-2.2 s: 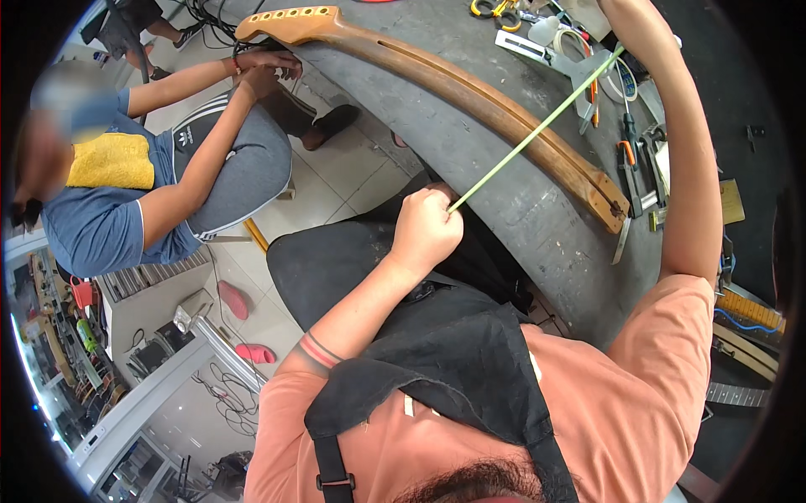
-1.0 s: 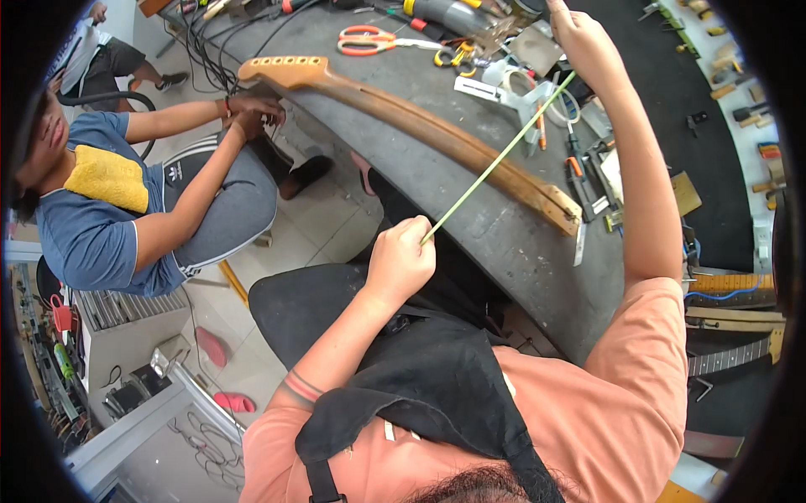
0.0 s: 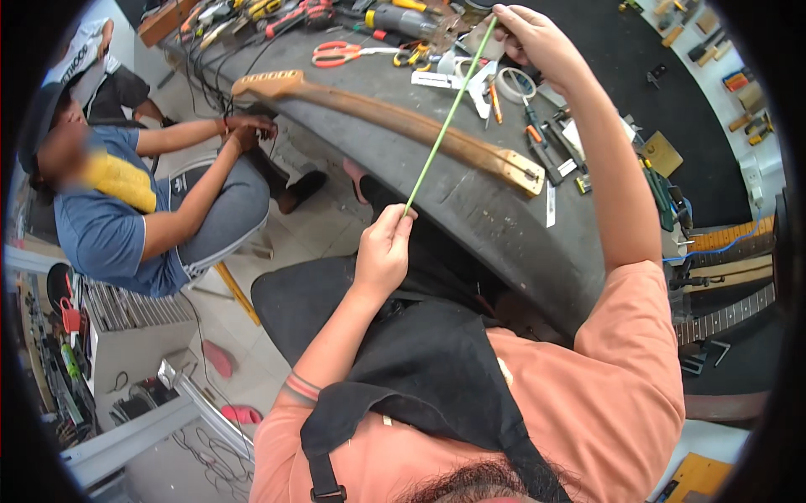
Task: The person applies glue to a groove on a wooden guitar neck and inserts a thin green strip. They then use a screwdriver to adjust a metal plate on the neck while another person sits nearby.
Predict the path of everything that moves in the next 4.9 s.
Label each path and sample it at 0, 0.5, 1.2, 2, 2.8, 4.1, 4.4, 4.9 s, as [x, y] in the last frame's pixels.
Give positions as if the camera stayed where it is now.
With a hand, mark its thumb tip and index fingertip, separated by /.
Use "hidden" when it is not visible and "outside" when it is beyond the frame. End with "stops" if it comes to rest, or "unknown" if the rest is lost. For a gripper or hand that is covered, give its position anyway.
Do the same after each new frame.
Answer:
thin green rod: [453, 111] [459, 138] [467, 154] [465, 137] [462, 131] [382, 134] [341, 90] [403, 38]
left hand: [410, 216]/[412, 218] [408, 215]/[407, 225] [411, 219]/[400, 238] [378, 201]/[386, 203] [380, 197]/[390, 194] [273, 212]/[284, 203] [190, 170]/[201, 155] [207, 71]/[212, 61]
right hand: [502, 8]/[496, 31] [515, 46]/[506, 56] [535, 61]/[523, 67] [538, 38]/[525, 45] [536, 25]/[525, 36] [508, 67]/[489, 71] [534, 66]/[514, 54] [596, 101]/[587, 82]

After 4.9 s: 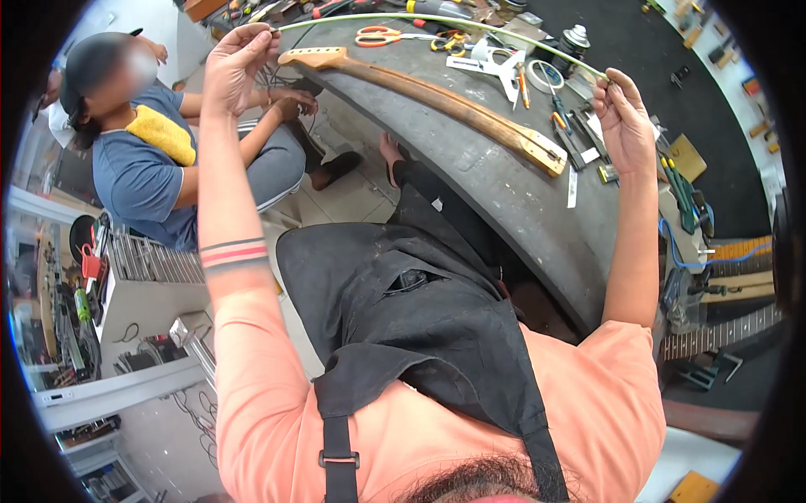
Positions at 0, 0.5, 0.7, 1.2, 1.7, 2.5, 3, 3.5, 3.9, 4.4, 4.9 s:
thin green rod: [435, 18] outside outside [506, 111] [498, 90] [484, 90] [490, 84] [485, 87] [484, 88] [486, 96] [484, 98]
left hand: [259, 37]/[263, 28] outside [298, 19]/[299, 16] [414, 201]/[415, 196] [435, 193]/[437, 183] [425, 178]/[442, 126] [449, 152]/[450, 149] [447, 154]/[449, 153] [450, 149]/[452, 148] [451, 152]/[455, 142] [448, 154]/[450, 146]
right hand: [614, 87]/[606, 69] [670, 81]/[663, 61] [665, 81]/[653, 60] [606, 38]/[595, 29] [546, 13]/[540, 9] [534, 8]/[524, 8] [542, 4]/[529, 1] [536, 7]/[522, 10] [532, 9]/[513, 9] [534, 7]/[523, 13] [527, 6]/[515, 11]

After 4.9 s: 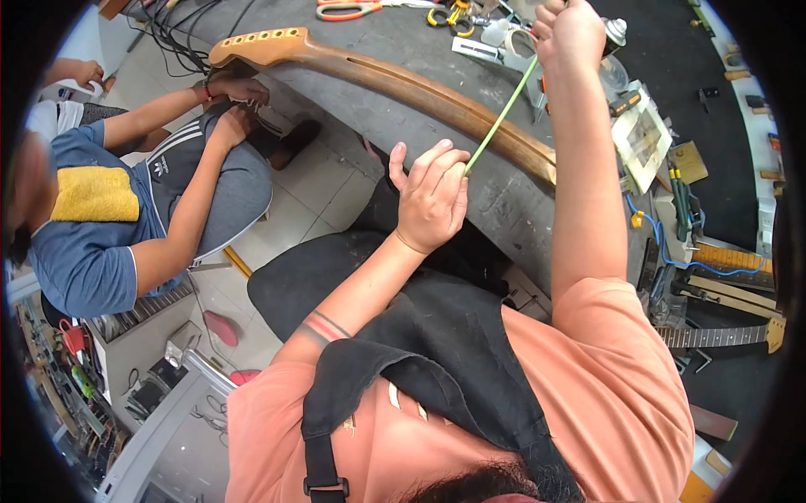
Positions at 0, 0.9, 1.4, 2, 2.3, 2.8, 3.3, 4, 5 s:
thin green rod: [509, 104] [513, 97] [506, 94] [508, 104] [463, 146] [429, 184] [432, 187] [410, 195] [430, 171]
left hand: [462, 174]/[464, 165] [464, 174]/[466, 162] [461, 170]/[462, 153] [456, 181]/[453, 162] [380, 225]/[389, 223] [349, 246]/[350, 253] [362, 239]/[351, 250] [347, 255]/[336, 268] [368, 232]/[358, 245]
right hand: outside outside outside [580, 0]/outside [557, 47]/[534, 49] [469, 41]/[482, 46] [478, 43]/[480, 59] [424, 63]/[445, 67] [444, 35]/[464, 33]

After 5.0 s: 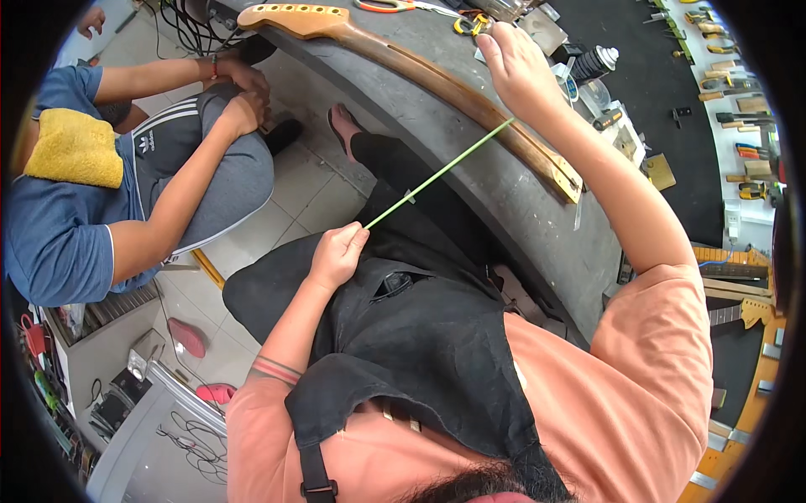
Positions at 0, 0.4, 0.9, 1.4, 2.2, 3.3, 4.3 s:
thin green rod: [443, 170] [447, 170] [465, 147] [491, 109] [509, 89] [576, 102] [502, 116]
left hand: [367, 232]/[354, 246] [375, 232]/[362, 245] [395, 211]/[380, 225] [418, 184]/[399, 201] [425, 163]/[420, 180] [207, 139]/[217, 117] [299, 15]/[303, 10]
right hand: [477, 45]/[489, 45] [478, 33]/[484, 40] [508, 15]/[521, 21] outside outside [668, 154]/[659, 147] [587, 194]/[582, 182]

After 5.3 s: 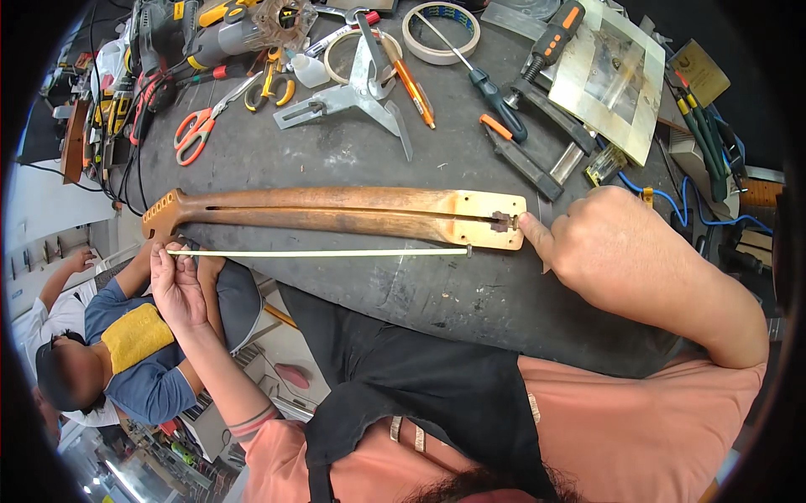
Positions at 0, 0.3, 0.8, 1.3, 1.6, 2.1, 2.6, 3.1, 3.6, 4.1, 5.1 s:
thin green rod: [317, 254] [322, 257] [270, 308] [244, 399] [278, 361] [297, 299] [197, 194] [148, 175] [263, 280] [276, 281] [269, 299]
wooden guitar neck: [334, 211] [334, 211] [334, 211] [334, 211] [334, 211] [334, 211] [334, 211] [260, 194] [258, 211] stops
screwdriver with dark teal handle: [476, 75] [476, 75] [476, 75] [476, 75] [476, 75] [476, 75] [550, 111] [475, 279] [602, 300] [564, 192] [457, 256]
left hand: [161, 255]/[161, 241] [166, 261]/[166, 249] [163, 333]/[163, 325] [219, 451]/[219, 446] [278, 410]/[280, 405] [306, 299]/[309, 293] [218, 212]/[199, 194] [164, 187]/[152, 184] [293, 264]/[277, 271] [304, 268]/[288, 275] [276, 297]/[286, 278]
right hand: [569, 245]/[555, 220] [537, 253]/[531, 194] [403, 316]/[392, 304] [277, 370]/[264, 352] [262, 340]/[261, 334] [375, 188]/[370, 169] [551, 112]/[536, 116] [468, 290]/[441, 265] [595, 291]/[617, 283] [525, 212]/[476, 229] [417, 270]/[414, 264]

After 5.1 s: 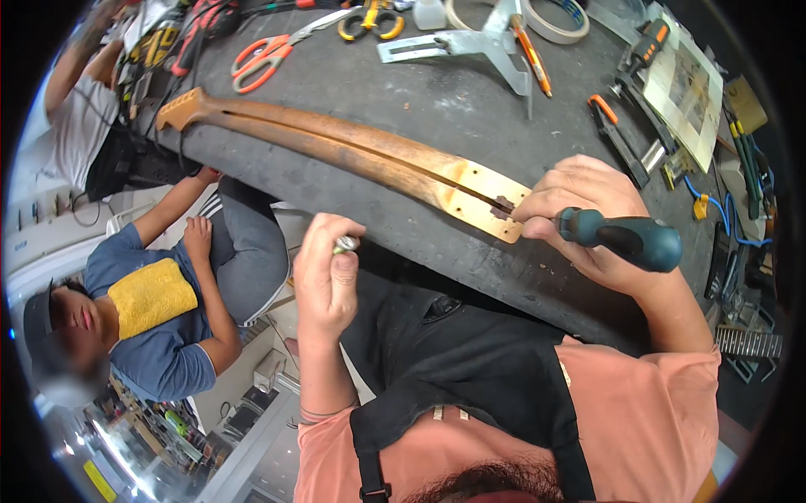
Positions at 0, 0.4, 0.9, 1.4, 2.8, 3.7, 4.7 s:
thin green rod: [338, 251] [311, 305] [325, 248] [318, 234] [316, 230] hidden [327, 259]
screwdriver with dark teal handle: [569, 224] [562, 199] [607, 187] [622, 240] [541, 195] [610, 259] [604, 289]
left hand: [354, 248]/[358, 231] [318, 302]/[321, 296] [326, 253]/[324, 256] [320, 236]/[319, 234] [319, 236]/[320, 245] [323, 230]/[322, 232] [332, 228]/[324, 220]
right hand: [536, 231]/[534, 224] [527, 222]/[533, 210] [552, 209]/[560, 202] [570, 230]/[560, 215] [523, 221]/[537, 206] [558, 247]/[549, 225] [572, 263]/[560, 259]

